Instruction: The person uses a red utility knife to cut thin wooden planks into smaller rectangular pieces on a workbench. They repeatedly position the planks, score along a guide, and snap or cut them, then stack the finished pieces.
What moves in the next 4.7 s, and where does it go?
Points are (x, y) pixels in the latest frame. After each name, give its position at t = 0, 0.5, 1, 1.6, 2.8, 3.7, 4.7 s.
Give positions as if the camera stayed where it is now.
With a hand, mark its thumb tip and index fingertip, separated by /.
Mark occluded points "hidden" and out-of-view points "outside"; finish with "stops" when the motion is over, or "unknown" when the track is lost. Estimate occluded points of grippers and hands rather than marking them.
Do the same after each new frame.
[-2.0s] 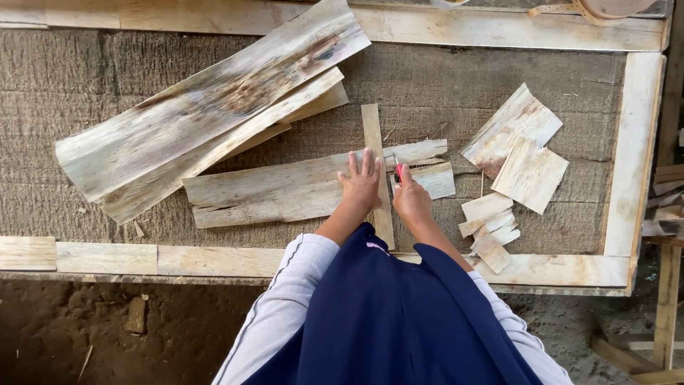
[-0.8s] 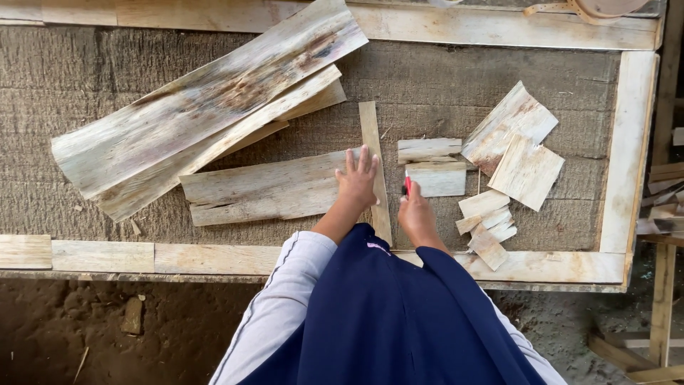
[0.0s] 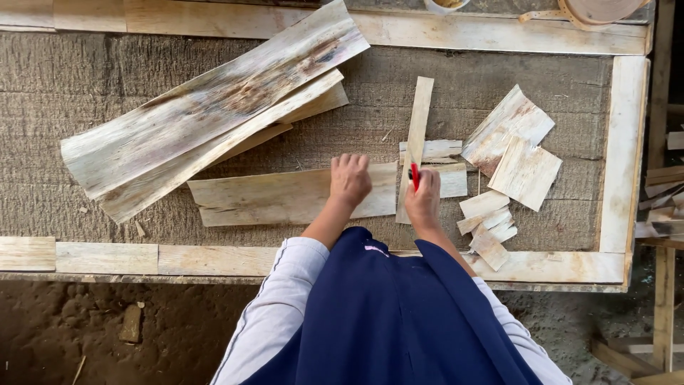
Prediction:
red utility knife: (415, 176) (435, 164) (397, 203) (447, 177) (400, 200) (380, 208) (380, 209)
narrow wooden guide strip: (415, 148) (410, 182) (410, 182) (423, 167) (362, 162) (368, 152) (372, 151)
pale gray rectangular veneer plank: (294, 196) (290, 133) (389, 134) (369, 142) (369, 168) stops
left hand: (361, 174)/(364, 168) (399, 188)/(406, 185) (338, 175)/(342, 162) (308, 160)/(315, 157) (370, 180)/(361, 153) stops
right hand: (413, 182)/(414, 176) (412, 171)/(420, 164) (378, 210)/(387, 204) (431, 190)/(440, 184) (390, 207)/(395, 203) (377, 218)/(388, 211) (375, 220)/(388, 211)

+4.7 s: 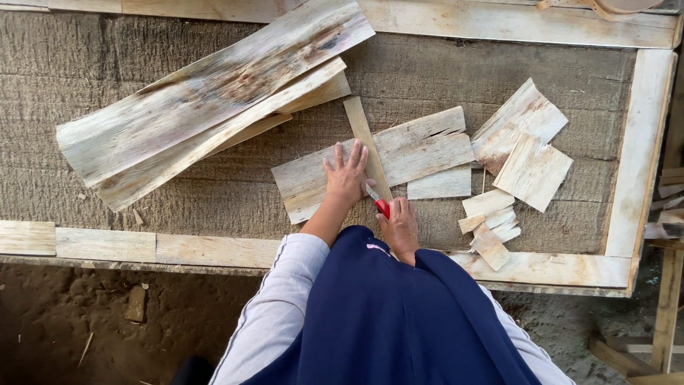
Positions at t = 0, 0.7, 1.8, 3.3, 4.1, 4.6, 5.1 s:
red utility knife: (382, 207) (379, 208) (392, 169) (387, 172) (378, 162) (382, 174) (390, 199)
left hand: (374, 182)/(365, 150) (377, 189)/(365, 150) (374, 190)/(365, 151) (377, 198)/(366, 155) (378, 179)/(366, 152) (376, 196)/(366, 151) (377, 199)/(366, 151)
right hand: (376, 218)/(390, 209) (376, 220)/(389, 209) (384, 181)/(392, 174) (380, 183)/(389, 175) (379, 171)/(382, 146) (381, 189)/(390, 162) (395, 214)/(398, 190)

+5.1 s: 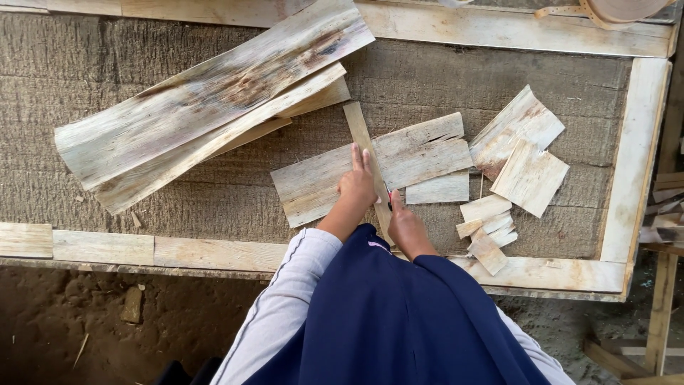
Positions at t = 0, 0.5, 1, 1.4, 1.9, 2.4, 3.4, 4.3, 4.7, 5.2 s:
red utility knife: (389, 202) (397, 202) (378, 160) (378, 165) hidden hidden hidden hidden hidden hidden
right hand: (394, 217)/(396, 193) (398, 222)/(400, 193) (380, 170)/(377, 142) (380, 173)/(377, 147) (391, 199)/(386, 174) (400, 222)/(393, 196) (383, 178)/(379, 152) (406, 226)/(400, 201) (380, 167)/(378, 141) (384, 182)/(379, 157)

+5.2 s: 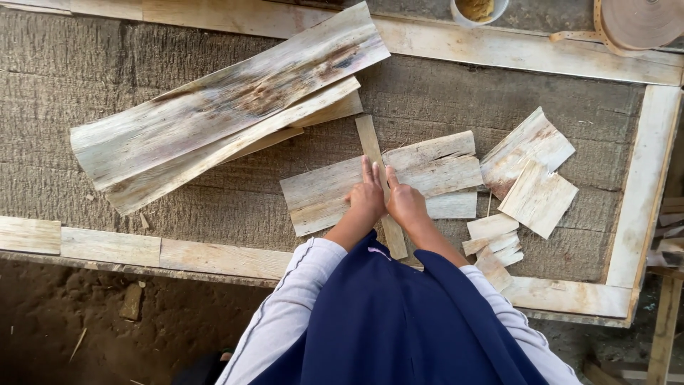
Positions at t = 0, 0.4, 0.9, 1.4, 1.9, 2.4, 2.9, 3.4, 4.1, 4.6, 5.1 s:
red utility knife: hidden hidden (413, 220) (422, 247) stops
narrow wooden guide strip: (382, 187) (382, 185) (382, 184) (376, 174) (377, 174) (368, 175) stops
pale gray rectangular veneer plank: (379, 183) (379, 184) (378, 184) (329, 210) (307, 176) (416, 170) (531, 166) (532, 155) stops
cracked veneer offcut: hidden hidden hidden (442, 222) (442, 222) (442, 222) (490, 195) (501, 171) (480, 210) (484, 239) (494, 253)
small pale rectangular veneer offcut: (451, 205) (451, 205) (451, 205) (451, 205) (451, 205) (451, 205) (451, 205) (452, 207) (482, 177) (439, 197) (442, 207)
left hand: (379, 212)/(374, 167) (382, 213)/(374, 166) (384, 214)/(375, 166) (352, 183)/(345, 172) (313, 152)/(304, 140) (381, 167)/(379, 152) (404, 185)/(404, 162) (411, 174)/(404, 161) (407, 191)/(405, 175) (420, 213)/(416, 203) (427, 227)/(423, 215)
right hand: (392, 195)/(388, 170) (403, 225)/(397, 198) (414, 236)/(421, 215) (386, 232)/(400, 214) (374, 215)/(383, 194) (411, 207)/(413, 198) (466, 213)/(483, 205) (463, 203)/(469, 196) (487, 205)/(482, 199) (428, 240)/(424, 232) (472, 256)/(480, 248)

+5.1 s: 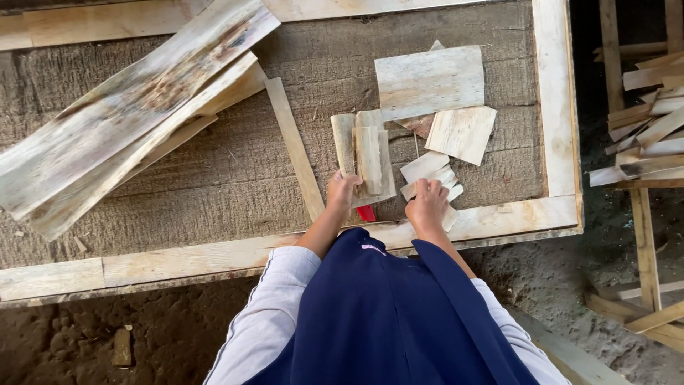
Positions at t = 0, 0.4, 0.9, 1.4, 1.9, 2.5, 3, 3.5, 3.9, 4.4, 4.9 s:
cracked veneer offcut: (358, 155) (358, 178) (350, 214) (399, 204) (383, 200) (366, 209) (365, 198) (353, 193) (335, 208) (348, 192) (427, 208)
small pale rectangular veneer offcut: (369, 159) (367, 165) (366, 176) (385, 155) (369, 156) (359, 158) (366, 145) (357, 146) (343, 144) (366, 140) (410, 146)
bunch of small veneer scraps: (433, 184) (430, 177) (432, 173) (430, 185) (416, 173) (427, 164) (388, 175) (378, 174) (367, 168) (382, 171) (411, 177)
left hand: (361, 183)/(356, 173) (361, 190)/(356, 180) (362, 200)/(355, 190) (376, 190)/(370, 177) (368, 194)/(358, 176) (360, 198)/(353, 179) (371, 198)/(359, 178) (357, 198)/(347, 178) (355, 195)/(344, 172) (365, 194)/(360, 172) (401, 189)/(384, 165)
right hand: (413, 202)/(418, 191) (414, 204)/(421, 175) (425, 198)/(425, 189) (375, 202)/(368, 194) (417, 200)/(426, 167) (427, 191)/(431, 168) (423, 168)/(418, 160) (410, 157)/(419, 157) (407, 162)/(416, 166) (399, 176)/(409, 157) (429, 182)/(437, 168)

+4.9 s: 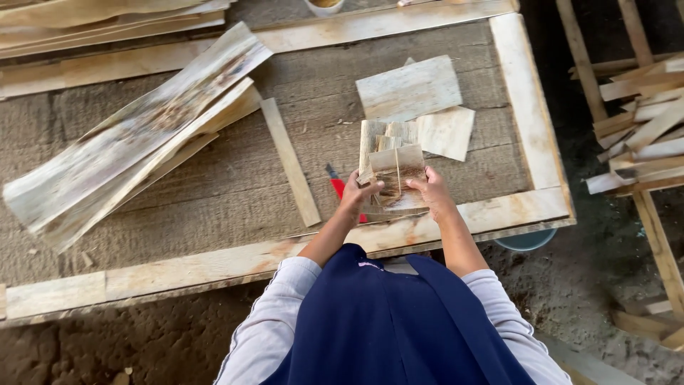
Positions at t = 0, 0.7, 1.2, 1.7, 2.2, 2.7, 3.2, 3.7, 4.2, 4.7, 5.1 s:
pale gray rectangular veneer plank: (409, 89) (409, 89) (409, 89) (409, 89) (409, 89) (408, 90) (373, 91) (374, 77) (380, 139) (373, 142) (373, 137)
cracked veneer offcut: (374, 140) (592, 146) hidden hidden hidden hidden hidden hidden hidden hidden hidden
bunch of small veneer scraps: (397, 178) (604, 187) (635, 188) hidden hidden hidden hidden hidden hidden hidden hidden
square cream veneer piece: (445, 132) (445, 132) (445, 132) (452, 134) (441, 134) (440, 133) (401, 144) (383, 138) (387, 167) stops
brown-stained veneer piece: (402, 130) (402, 130) (402, 130) (402, 130) (402, 130) (402, 129) (366, 123) (344, 115) (357, 104) stops
left hand: (384, 183)/(369, 166) (593, 195)/(557, 171) (583, 180)/(568, 172) (423, 159)/(421, 153) (393, 149)/(391, 148) (401, 138)/(390, 144) (358, 131)/(354, 128) (334, 137)/(326, 125) (341, 136)/(335, 134) (339, 141)/(315, 132) (337, 135)/(321, 130)
right hand: (415, 182)/(422, 169) (626, 192)/(639, 183) (598, 169)/(602, 157) (449, 151)/(457, 133) (432, 133)/(445, 119) (435, 95)/(461, 85) (410, 106)/(424, 103) (418, 95)/(426, 93) (420, 125)/(426, 119) (403, 131)/(420, 129) (400, 123)/(418, 121)

